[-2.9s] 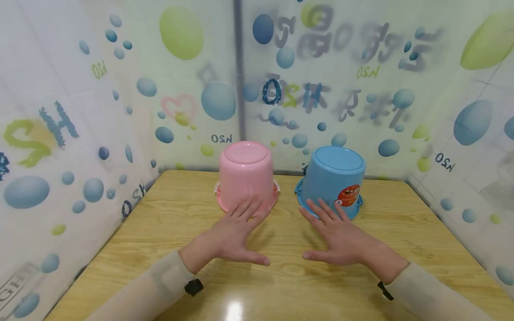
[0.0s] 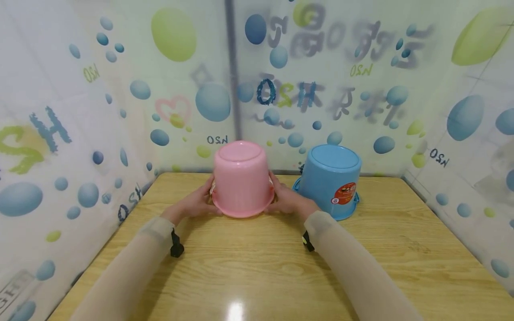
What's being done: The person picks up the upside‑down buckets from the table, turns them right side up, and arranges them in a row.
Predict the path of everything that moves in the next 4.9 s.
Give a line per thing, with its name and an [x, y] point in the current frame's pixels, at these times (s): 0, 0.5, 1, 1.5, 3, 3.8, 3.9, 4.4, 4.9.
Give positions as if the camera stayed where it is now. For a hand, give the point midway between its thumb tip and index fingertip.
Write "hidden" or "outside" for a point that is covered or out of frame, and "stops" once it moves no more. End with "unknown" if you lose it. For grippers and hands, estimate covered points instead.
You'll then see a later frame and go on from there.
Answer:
pink plastic bucket: [242, 179] [239, 177] [238, 174] [237, 169] [239, 153] [240, 163] [240, 163] [242, 164] [242, 166]
left hand: [215, 189] [211, 187] [210, 186] [209, 180] [207, 170] [204, 167] [204, 167] [207, 171] [206, 172]
right hand: [261, 188] [260, 186] [260, 185] [262, 180] [265, 166] [268, 163] [267, 163] [269, 167] [270, 170]

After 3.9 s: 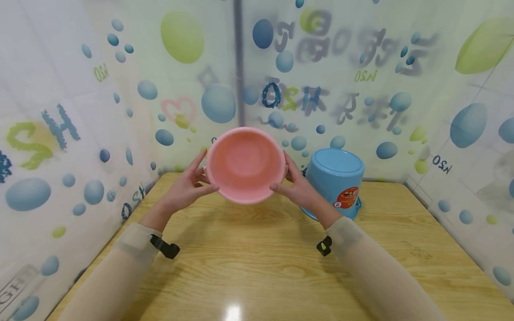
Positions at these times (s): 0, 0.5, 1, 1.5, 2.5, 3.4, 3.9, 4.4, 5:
pink plastic bucket: [245, 164] [246, 166] [247, 168] [246, 168] [246, 176] [243, 179] [241, 174] [239, 171] [239, 171]
left hand: [209, 167] [211, 171] [210, 172] [211, 170] [211, 165] [211, 163] [210, 159] [208, 156] [208, 155]
right hand: [271, 165] [273, 169] [274, 172] [274, 170] [274, 164] [269, 161] [267, 156] stops

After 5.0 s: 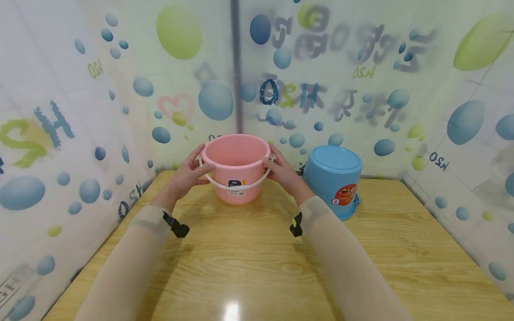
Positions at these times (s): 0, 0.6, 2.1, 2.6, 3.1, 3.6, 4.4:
left hand: [205, 153] [202, 152] [279, 197] [291, 200] [297, 192] stops
right hand: [262, 150] [272, 145] [314, 199] [342, 210] [352, 206] [354, 201] [351, 193]

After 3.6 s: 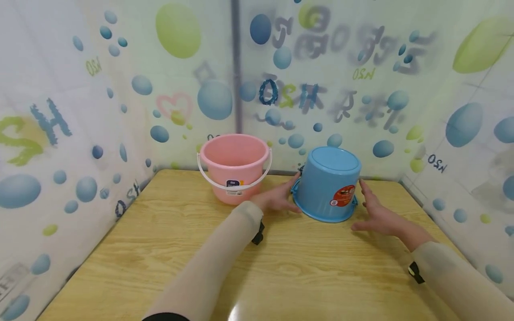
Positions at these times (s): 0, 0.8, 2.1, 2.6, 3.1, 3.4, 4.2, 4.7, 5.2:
blue plastic bucket: [328, 184] [329, 180] [332, 164] [331, 163] [332, 169] [332, 171] [327, 171] [326, 176] [326, 183]
left hand: [297, 190] [298, 190] [298, 179] [294, 175] [294, 171] [295, 170] [291, 170] [293, 167] [294, 167]
right hand: [352, 202] [349, 194] [356, 179] [358, 173] [357, 175] [359, 174] [357, 181] [356, 176] [357, 174]

